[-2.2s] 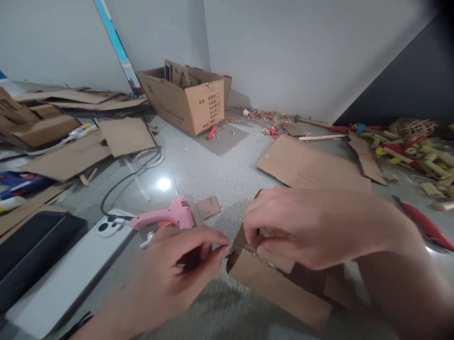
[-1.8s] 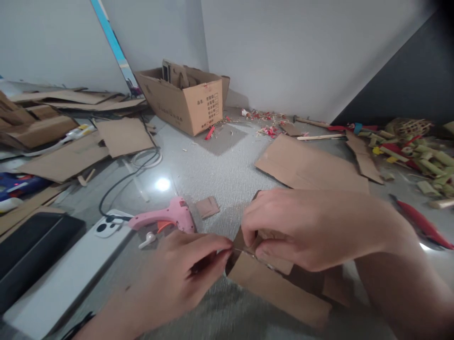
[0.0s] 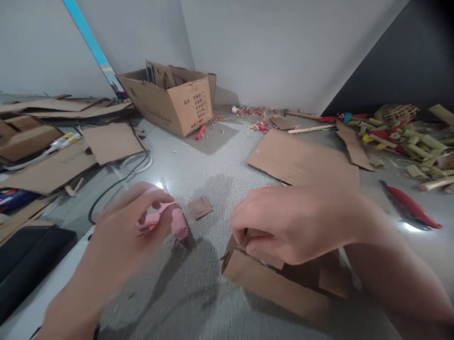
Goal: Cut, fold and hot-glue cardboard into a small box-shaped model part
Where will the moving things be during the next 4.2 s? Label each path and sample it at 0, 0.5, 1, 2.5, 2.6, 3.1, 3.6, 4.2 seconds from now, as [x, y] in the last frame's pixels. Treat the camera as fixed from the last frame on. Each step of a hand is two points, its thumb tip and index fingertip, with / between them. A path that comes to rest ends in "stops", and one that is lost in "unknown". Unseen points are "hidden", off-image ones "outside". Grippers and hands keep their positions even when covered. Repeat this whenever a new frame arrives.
small folded cardboard box model: [282, 267] [279, 268] [279, 268] [298, 273] [299, 274] stops
pink hot glue gun: [168, 217] [168, 217] hidden [192, 203] [197, 206] [208, 210] [211, 210] [215, 215]
left hand: [173, 208]/[172, 208] [201, 234]/[203, 234] unknown
right hand: [256, 242]/[257, 253] [283, 232]/[272, 226] [236, 229]/[228, 229] [252, 243]/[249, 238] [252, 243]/[249, 238] [252, 244]/[248, 240] stops

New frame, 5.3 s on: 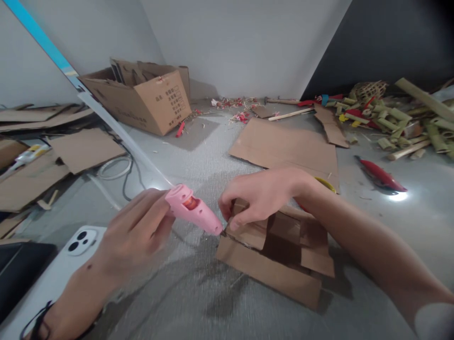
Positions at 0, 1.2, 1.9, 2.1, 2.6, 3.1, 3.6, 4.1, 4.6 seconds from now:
small folded cardboard box model: [276, 248] [277, 247] [275, 244] [274, 243] [268, 245] [266, 243] [263, 242] [262, 242] [257, 242]
pink hot glue gun: [190, 208] [174, 196] stops
left hand: [169, 204]/[178, 206] [165, 202]/[162, 204] [226, 236]/[220, 253] [228, 238]/[219, 260] [229, 238]/[219, 260] [226, 237]/[217, 262] [225, 237]/[218, 263] [225, 241]/[218, 267] [223, 244]/[218, 272]
right hand: [234, 229]/[235, 228] [236, 227]/[235, 228] [237, 216]/[237, 216] [236, 217]/[236, 215] [233, 220]/[234, 225] [233, 218]/[233, 224] [233, 218]/[231, 226] [233, 216]/[230, 226] [228, 217]/[227, 226]

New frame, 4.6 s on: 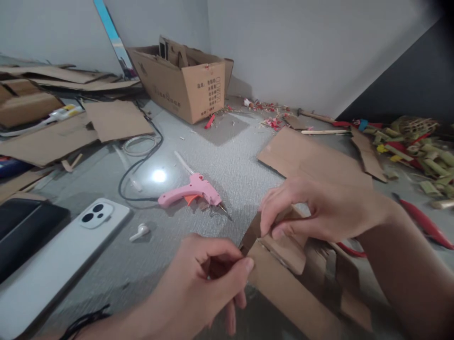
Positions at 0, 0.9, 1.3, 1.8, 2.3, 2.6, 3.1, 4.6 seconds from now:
left hand: [254, 261]/[244, 294] [255, 252]/[248, 276] [256, 246]/[247, 267] [257, 246]/[245, 268] [257, 246]/[244, 269] [255, 247]/[245, 270] [255, 249]/[243, 273] [245, 255]/[240, 284]
right hand: [272, 234]/[266, 243] [271, 230]/[261, 241] [267, 227]/[259, 237] [265, 229]/[258, 238] [265, 228]/[257, 236] [267, 230]/[259, 240] [267, 230]/[258, 240] [275, 238]/[266, 245]

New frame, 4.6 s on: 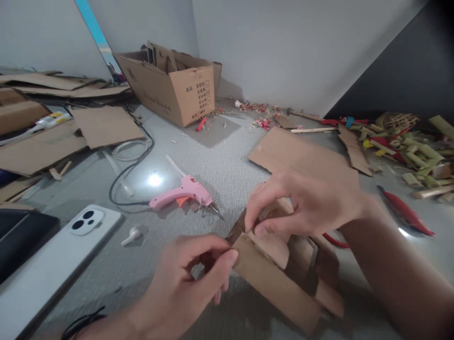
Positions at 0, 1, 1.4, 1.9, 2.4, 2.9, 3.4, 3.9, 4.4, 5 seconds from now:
small folded cardboard box model: [287, 266] [281, 271] [282, 271] [281, 270] [284, 270] [286, 267] [292, 283] [291, 282] [287, 262] [291, 262]
left hand: [233, 252]/[229, 280] [232, 263]/[224, 291] [232, 257]/[227, 287] [233, 256]/[229, 286] [232, 255]/[224, 285] [231, 255]/[225, 282] [231, 257]/[232, 275] [230, 257]/[230, 272] [228, 256]/[232, 266] [228, 250]/[233, 261]
right hand: [259, 233]/[250, 240] [254, 240]/[249, 252] [257, 235]/[247, 248] [256, 237]/[248, 249] [259, 235]/[250, 245] [265, 227]/[255, 238] [253, 276]/[264, 262] [262, 244]/[269, 255] [307, 203]/[312, 209] [352, 187]/[350, 196]

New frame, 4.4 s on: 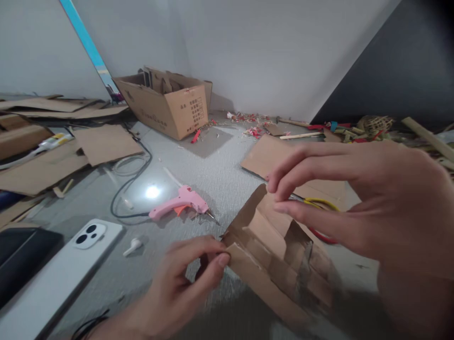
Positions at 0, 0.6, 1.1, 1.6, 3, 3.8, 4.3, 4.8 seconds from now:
small folded cardboard box model: [275, 257] [279, 257] [279, 257] [285, 280] [273, 288] [275, 276] [279, 271] [278, 269]
left hand: [223, 256]/[227, 265] [222, 251]/[228, 261] [223, 250]/[227, 260] [221, 240]/[210, 278] [237, 259]/[235, 261] [213, 222]/[213, 245] [204, 223]/[212, 212] [217, 249]/[223, 254]
right hand: [279, 201]/[282, 206] [306, 186]/[305, 193] [304, 182]/[286, 182] [258, 236]/[250, 241] [229, 236]/[222, 245] [251, 221]/[242, 228] [256, 221]/[247, 230] [254, 262]/[254, 267]

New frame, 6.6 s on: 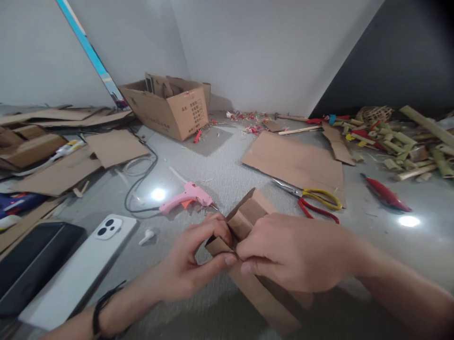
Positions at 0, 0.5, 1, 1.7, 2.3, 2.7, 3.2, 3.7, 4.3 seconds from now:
small folded cardboard box model: [261, 257] [261, 252] [260, 250] [252, 234] [249, 229] [251, 227] [245, 218] stops
left hand: [234, 255]/[231, 257] [238, 270]/[233, 268] [229, 259]/[227, 256] [229, 248]/[227, 247] [226, 245]/[223, 244] [226, 249]/[224, 249] [226, 238]/[223, 235] [223, 238]/[219, 237] [225, 242]/[223, 244]
right hand: [246, 268]/[264, 276] [258, 271]/[274, 282] [272, 266]/[275, 272] [260, 249]/[266, 262] [257, 243]/[262, 256] [257, 250]/[267, 258] [277, 264]/[258, 259] unknown

